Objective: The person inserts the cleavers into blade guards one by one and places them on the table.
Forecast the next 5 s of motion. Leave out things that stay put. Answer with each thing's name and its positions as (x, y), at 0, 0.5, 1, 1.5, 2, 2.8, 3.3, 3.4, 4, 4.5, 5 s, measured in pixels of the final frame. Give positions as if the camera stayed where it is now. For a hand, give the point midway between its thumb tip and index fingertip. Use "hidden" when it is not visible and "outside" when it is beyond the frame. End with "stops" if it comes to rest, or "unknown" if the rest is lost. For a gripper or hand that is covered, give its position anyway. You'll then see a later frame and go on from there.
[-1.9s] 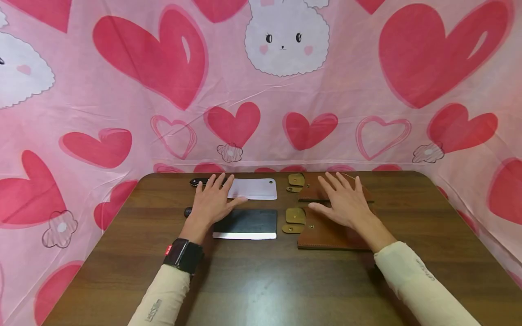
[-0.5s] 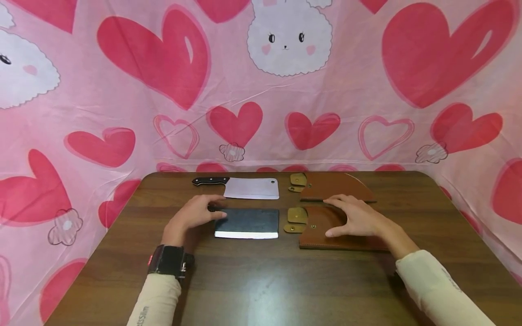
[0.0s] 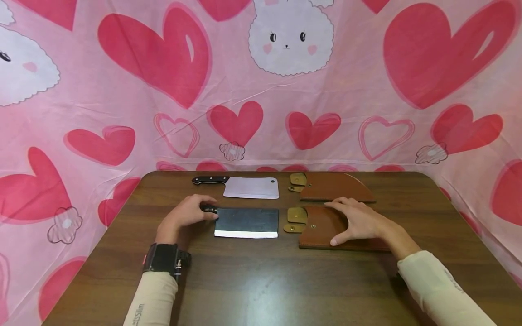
dark-bladed cleaver with round black handle: (241, 221) (241, 221) (241, 221) (242, 220) (245, 217) (252, 211) (254, 209) (255, 208) (256, 206) stops
rectangular brown leather blade guard: (338, 226) (338, 226) (338, 226) (336, 223) (334, 221) (330, 215) (328, 213) (326, 212) (323, 211) stops
left hand: (216, 211) (211, 214) (210, 214) (210, 212) (212, 208) (219, 203) (220, 201) (221, 200) (223, 196) stops
right hand: (329, 224) (329, 228) (329, 228) (330, 224) (326, 222) (321, 217) (318, 216) (317, 216) (314, 215) (314, 214) (309, 213)

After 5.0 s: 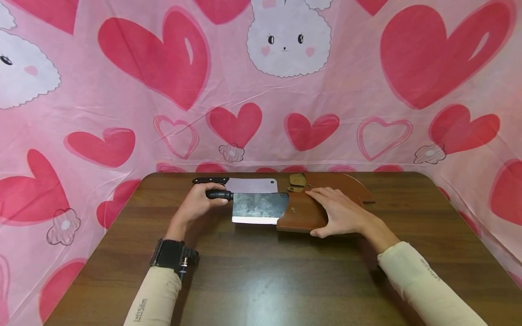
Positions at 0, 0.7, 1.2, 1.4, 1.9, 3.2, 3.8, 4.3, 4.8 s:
rectangular brown leather blade guard: (318, 211) (313, 213) (309, 211) (306, 211) (303, 210) (294, 212) stops
left hand: (225, 198) (229, 197) (232, 197) (234, 197) (236, 196) (243, 198) (246, 197) (247, 197) (250, 197)
right hand: (309, 214) (304, 215) (298, 214) (296, 213) (293, 212) (285, 214) (283, 214) stops

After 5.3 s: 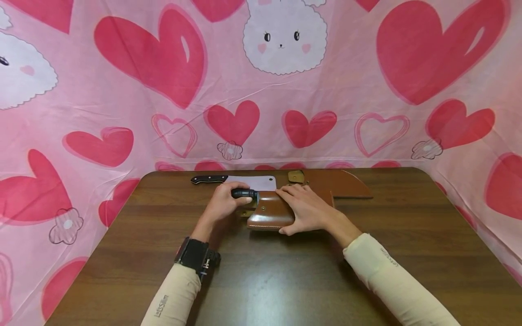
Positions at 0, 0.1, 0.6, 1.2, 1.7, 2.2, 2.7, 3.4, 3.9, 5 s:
dark-bladed cleaver with round black handle: (254, 196) (254, 196) (253, 196) (253, 203) (254, 205) (253, 205) (253, 206) (248, 207) stops
rectangular brown leather blade guard: (288, 209) (287, 209) (288, 211) (288, 218) (288, 220) (288, 221) stops
left hand: (250, 195) (250, 195) (252, 198) (251, 206) (252, 208) (252, 208) (249, 203) (232, 184) (225, 181) (217, 176)
right hand: (278, 212) (277, 212) (278, 213) (277, 219) (277, 221) (277, 221) (277, 220) (299, 196) (312, 187) (326, 186)

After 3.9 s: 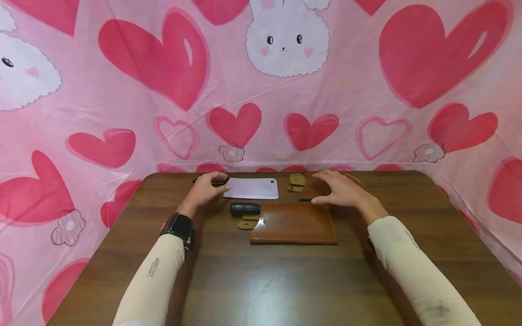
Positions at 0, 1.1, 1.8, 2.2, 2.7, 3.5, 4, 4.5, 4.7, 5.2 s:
right hand: (313, 190) (328, 188) (329, 188) (329, 189) (329, 188) (325, 189) (321, 189) (320, 190) stops

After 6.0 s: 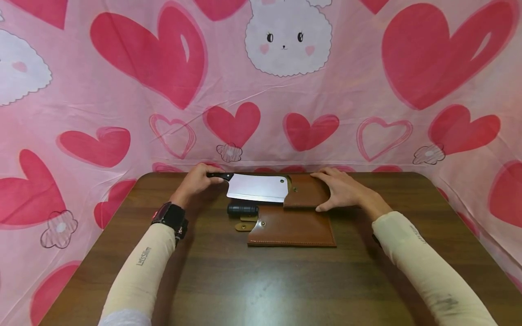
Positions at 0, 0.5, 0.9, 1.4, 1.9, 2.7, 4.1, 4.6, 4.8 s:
curved brown leather blade guard: (318, 191) (316, 192) (313, 193) (309, 194) (305, 195) (301, 195) (295, 193) stops
left hand: (222, 178) (224, 178) (227, 178) (231, 178) (233, 178) (238, 178) (243, 178) stops
right hand: (314, 193) (312, 194) (309, 196) (305, 196) (301, 197) (296, 197) (290, 195) stops

